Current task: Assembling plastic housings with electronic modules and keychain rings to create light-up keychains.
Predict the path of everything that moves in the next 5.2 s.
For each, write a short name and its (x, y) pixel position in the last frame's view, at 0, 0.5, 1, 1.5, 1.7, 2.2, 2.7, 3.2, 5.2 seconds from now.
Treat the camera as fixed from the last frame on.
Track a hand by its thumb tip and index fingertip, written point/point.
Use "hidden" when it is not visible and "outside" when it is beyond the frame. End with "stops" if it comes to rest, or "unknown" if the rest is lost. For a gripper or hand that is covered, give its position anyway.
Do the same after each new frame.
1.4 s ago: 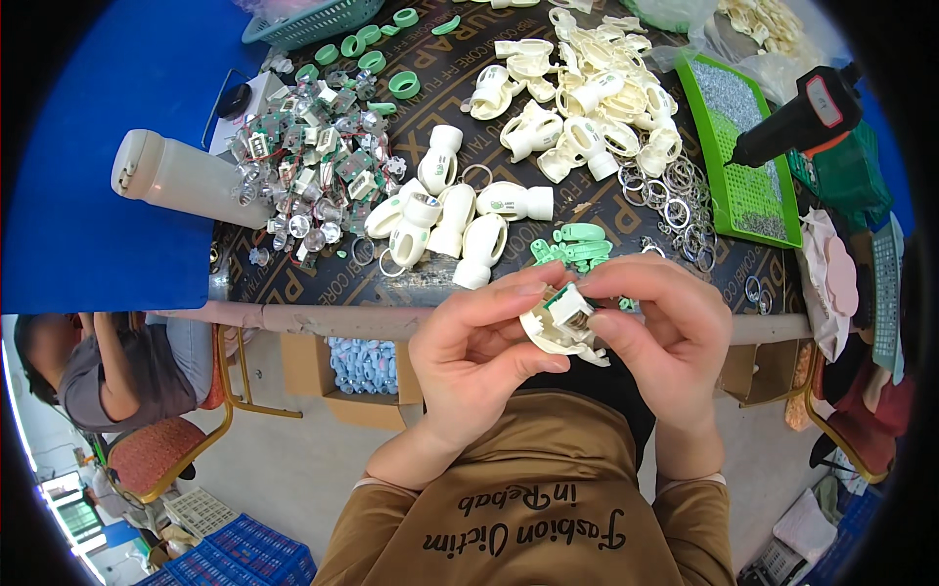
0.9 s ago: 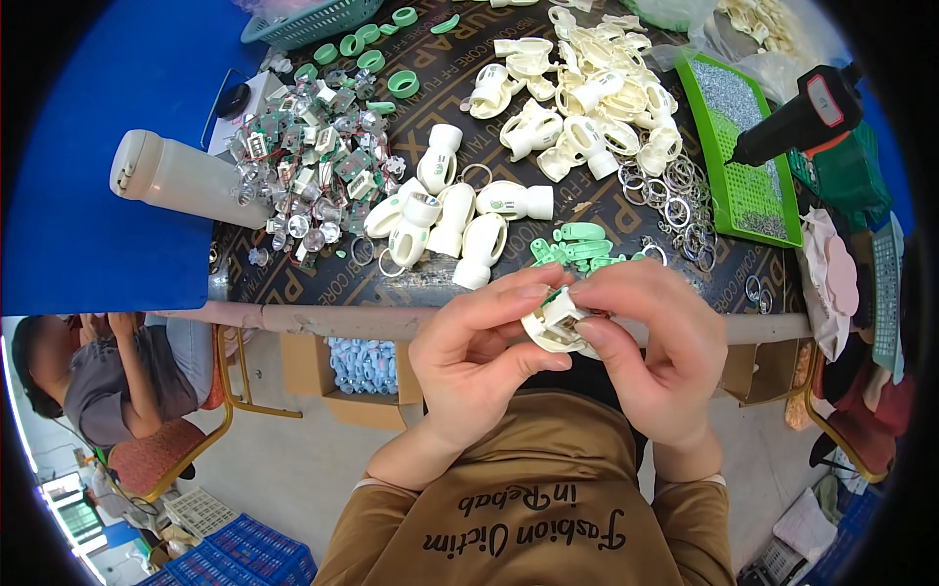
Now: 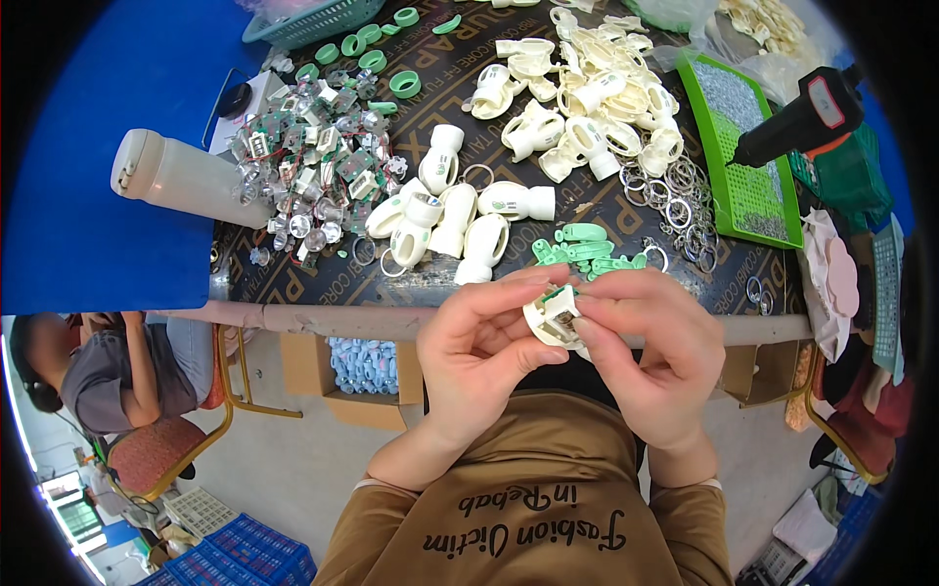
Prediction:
cream plastic housing half: (552, 325) (536, 318) (562, 346) (589, 354) (578, 324) (575, 308) (581, 310) (585, 347) (558, 305)
LED module with battery holder and wired reflector: (559, 308) (542, 310) (563, 336) (580, 342) (569, 319) (561, 313) (558, 324) (570, 337) (562, 319)
left hand: (558, 354)/(537, 287) (545, 341)/(524, 280) (564, 355)/(555, 315) (558, 335)/(599, 339) (564, 317)/(599, 322) (555, 321)/(581, 286) (569, 338)/(583, 298) (588, 360)/(594, 310) (570, 338)/(556, 286)
right hand: (586, 325)/(590, 307) (559, 344)/(562, 304) (569, 349)/(581, 315) (600, 372)/(598, 343) (645, 321)/(649, 288) (584, 340)/(561, 279) (622, 333)/(575, 281) (598, 281)/(600, 282) (606, 312)/(610, 306)

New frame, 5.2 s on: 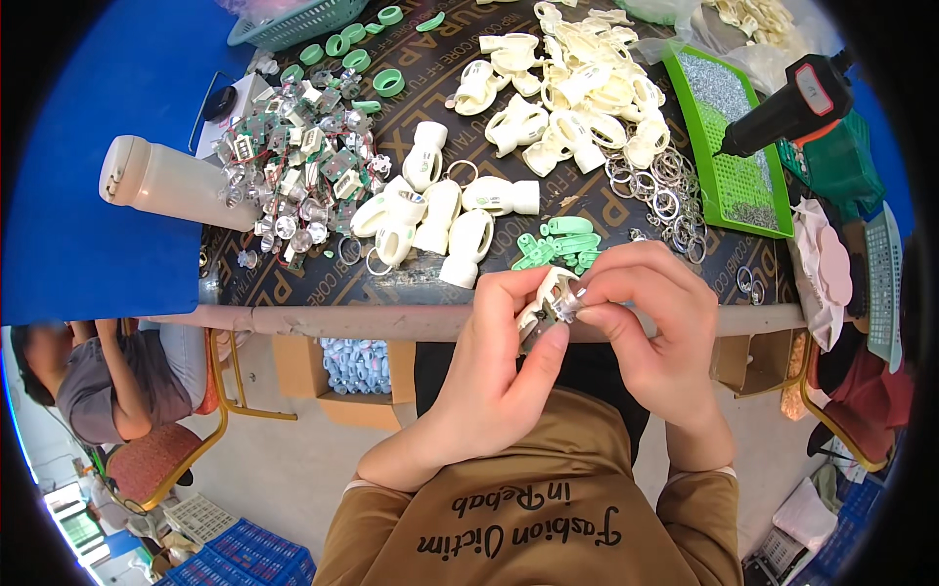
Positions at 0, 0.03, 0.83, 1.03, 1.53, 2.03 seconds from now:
cream plastic housing half: (544, 300) (544, 300) (543, 340) (551, 316) (539, 311) (543, 318)
LED module with battery holder and wired reflector: (549, 314) (549, 313) (546, 350) (551, 333) stops
left hand: (557, 333)/(542, 281) (558, 334)/(543, 281) (548, 370)/(547, 311) (560, 350)/(554, 296) (553, 340)/(541, 289) (551, 349)/(547, 291)
right hand: (593, 306)/(597, 300) (593, 306)/(596, 299) (565, 361)/(585, 336) (587, 326)/(588, 314) (574, 317)/(581, 306) (582, 327)/(583, 316)

